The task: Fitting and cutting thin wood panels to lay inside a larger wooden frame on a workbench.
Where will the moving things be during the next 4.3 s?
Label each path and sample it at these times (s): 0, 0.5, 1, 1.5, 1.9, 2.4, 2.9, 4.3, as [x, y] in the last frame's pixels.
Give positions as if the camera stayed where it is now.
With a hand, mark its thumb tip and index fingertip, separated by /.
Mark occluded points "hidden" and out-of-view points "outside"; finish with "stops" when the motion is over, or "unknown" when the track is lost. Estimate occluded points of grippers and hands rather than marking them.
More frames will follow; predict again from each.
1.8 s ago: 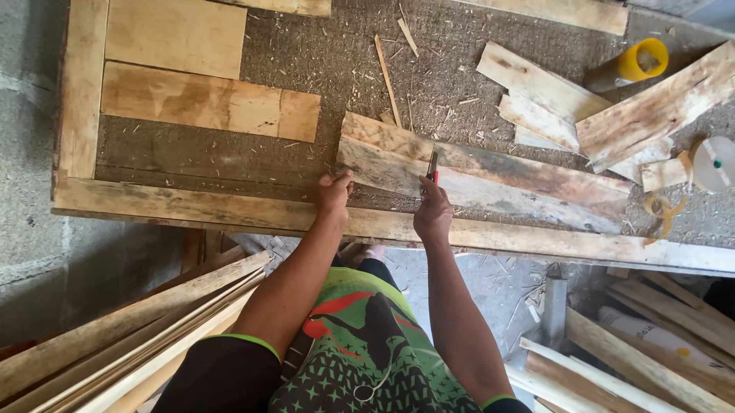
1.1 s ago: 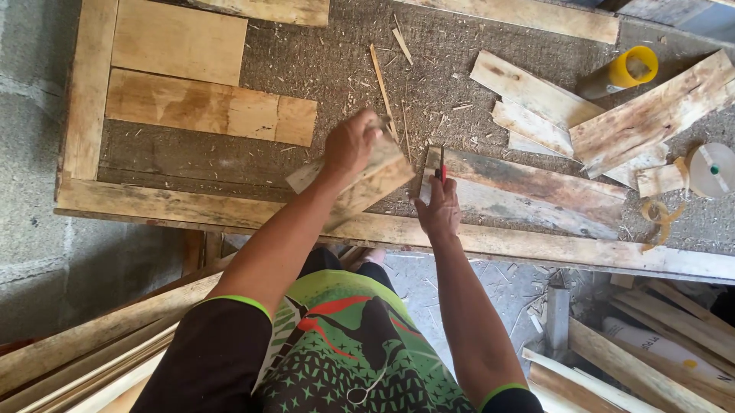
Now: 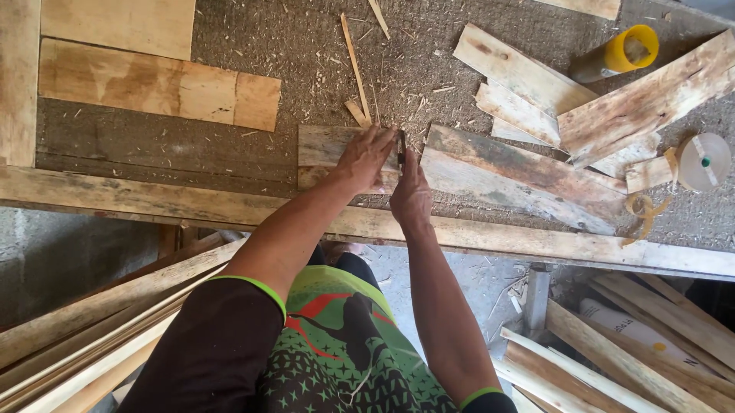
red utility knife: [401, 151] [400, 151] [401, 147] [402, 148] [407, 163] [417, 177] [403, 166] [403, 170]
left hand: [378, 189]/[392, 135] [378, 195]/[393, 137] [380, 193]/[393, 133] [376, 185]/[395, 133] [379, 187]/[396, 133] [388, 183]/[399, 159] [371, 190]/[395, 171] [376, 190]/[394, 169]
right hand: [404, 183]/[411, 148] [405, 184]/[411, 148] [403, 178]/[409, 145] [406, 176]/[410, 148] [413, 178]/[410, 162] [421, 189]/[423, 170] [407, 186]/[409, 161] [406, 182]/[406, 166]

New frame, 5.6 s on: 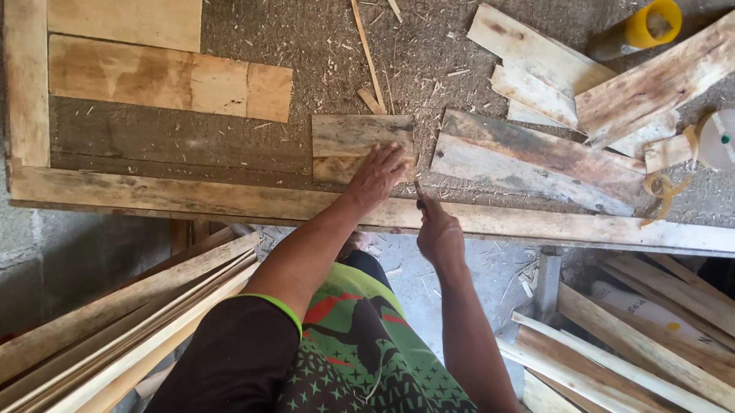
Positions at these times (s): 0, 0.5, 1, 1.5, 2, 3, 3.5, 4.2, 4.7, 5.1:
short grey and tan wood panel: [362, 148] [362, 147] [360, 147] [334, 160] [263, 160] [94, 143] [95, 145] [91, 139] stops
red utility knife: [420, 201] [425, 166] [422, 164] [408, 174] [339, 162] [183, 129] [183, 132] [174, 129] stops
left hand: [387, 174]/[406, 161] [333, 170]/[334, 153] [310, 166]/[306, 155] [279, 180]/[275, 167] [210, 187]/[206, 173] [75, 213]/[46, 196] [76, 206]/[50, 184] [89, 203]/[62, 178] stops
right hand: [427, 213]/[423, 198] [421, 177]/[427, 170] [407, 180]/[416, 178] [390, 186]/[394, 179] [324, 177]/[327, 170] [173, 147]/[177, 142] [174, 153]/[182, 149] [164, 147]/[174, 143] stops

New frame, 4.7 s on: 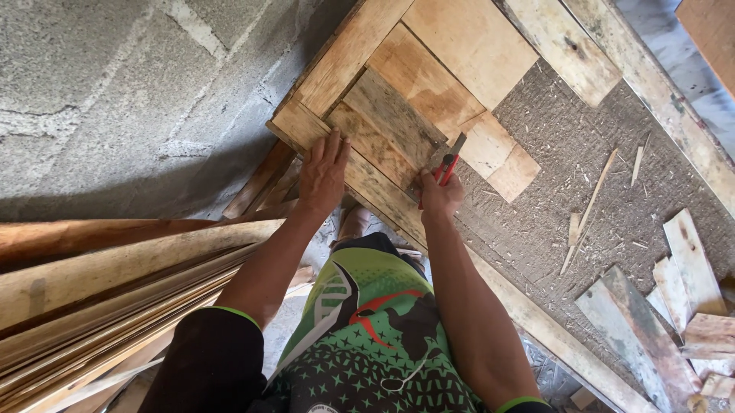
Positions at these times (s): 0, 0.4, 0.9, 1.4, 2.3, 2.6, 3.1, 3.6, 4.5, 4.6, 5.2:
short grey and tan wood panel: [385, 126] [388, 127] [390, 131] [386, 121] [379, 112] [380, 112] [380, 114] [382, 118] [497, 196] [507, 210] [562, 248]
red utility knife: [447, 168] [452, 170] [458, 171] [422, 119] [397, 77] [397, 77] [397, 72] [399, 80] [561, 209] [554, 234] [583, 269]
left hand: [338, 167]/[346, 137] [339, 166]/[348, 138] [344, 167]/[352, 140] [403, 136]/[385, 92] [403, 130]/[381, 86] [403, 129]/[381, 86] [403, 133]/[381, 86] [398, 134]/[374, 87] [507, 139]/[514, 138] [526, 162]/[532, 161] [538, 272]/[568, 251]
right hand: [424, 171]/[431, 173] [429, 172]/[435, 175] [437, 177]/[444, 179] [424, 132]/[427, 121] [413, 92]/[411, 80] [413, 92]/[410, 78] [421, 82]/[410, 79] [417, 93]/[407, 81] [544, 215]/[563, 208] [537, 234]/[545, 233] [565, 267]/[567, 271]

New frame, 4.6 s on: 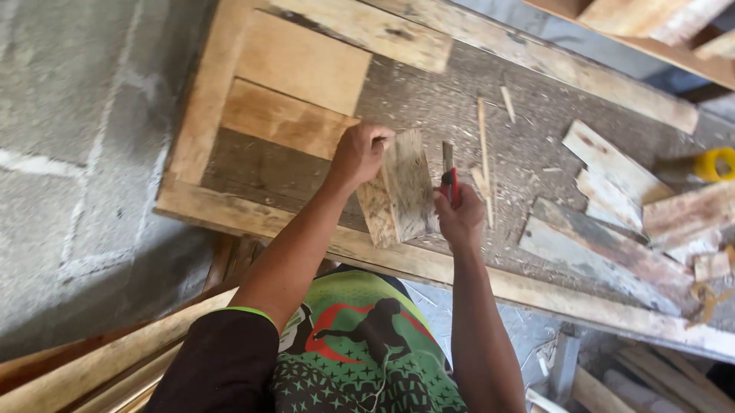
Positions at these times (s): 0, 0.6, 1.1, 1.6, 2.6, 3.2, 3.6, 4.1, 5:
short grey and tan wood panel: [395, 187] [483, 190] [479, 185] stops
red utility knife: [450, 186] [518, 197] [511, 176] [509, 175] [512, 178] [509, 190] [508, 197] [505, 212] [505, 230]
left hand: [385, 139]/[391, 135] [475, 221]/[489, 189] [476, 236]/[491, 197] stops
right hand: [435, 194]/[444, 189] [501, 203]/[506, 206] [511, 191]/[518, 171] [513, 189]/[512, 171] [518, 191]/[511, 178] [515, 206]/[508, 190] [514, 213]/[509, 197] [512, 227]/[508, 210] [510, 242]/[508, 228]

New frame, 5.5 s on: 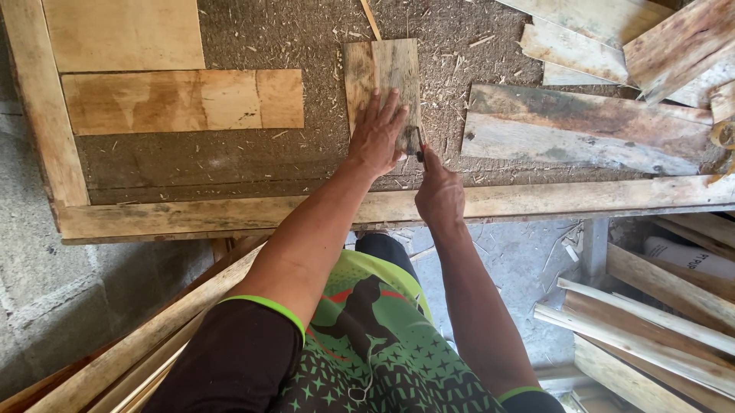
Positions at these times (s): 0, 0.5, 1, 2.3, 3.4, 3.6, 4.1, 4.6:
short grey and tan wood panel: [382, 95] [381, 93] [378, 93] [378, 97] [380, 100] [374, 103] [375, 103] [234, 104]
red utility knife: [421, 154] [420, 165] [432, 175] [410, 72] [440, 178] [436, 141] [422, 131] [404, 104]
left hand: [399, 152]/[405, 103] [385, 146]/[416, 104] [386, 150]/[412, 104] [387, 148]/[402, 96] [394, 162]/[402, 102] [390, 151]/[384, 104] [352, 137]/[346, 135] [246, 162]/[244, 157]
right hand: [429, 168]/[426, 149] [426, 180]/[422, 159] [438, 186]/[431, 169] [425, 89]/[414, 68] [436, 195]/[447, 174] [423, 155]/[437, 145] [420, 147]/[428, 136] [400, 121]/[414, 110]

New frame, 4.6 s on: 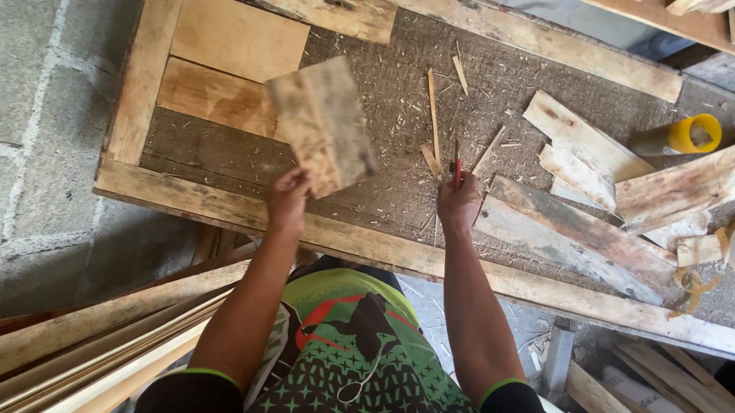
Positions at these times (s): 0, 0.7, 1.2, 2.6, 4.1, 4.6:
short grey and tan wood panel: [322, 126] [219, 165] [231, 160] [192, 149] stops
left hand: [311, 174]/[309, 169] [236, 206]/[234, 203] [252, 198]/[252, 197] [139, 181]/[135, 168] [141, 178]/[137, 167] [140, 175]/[136, 163]
right hand: [444, 184]/[458, 179] [455, 179]/[472, 155] [287, 183]/[287, 180] [247, 165]/[253, 169] [245, 163]/[254, 168] [246, 163]/[260, 158]

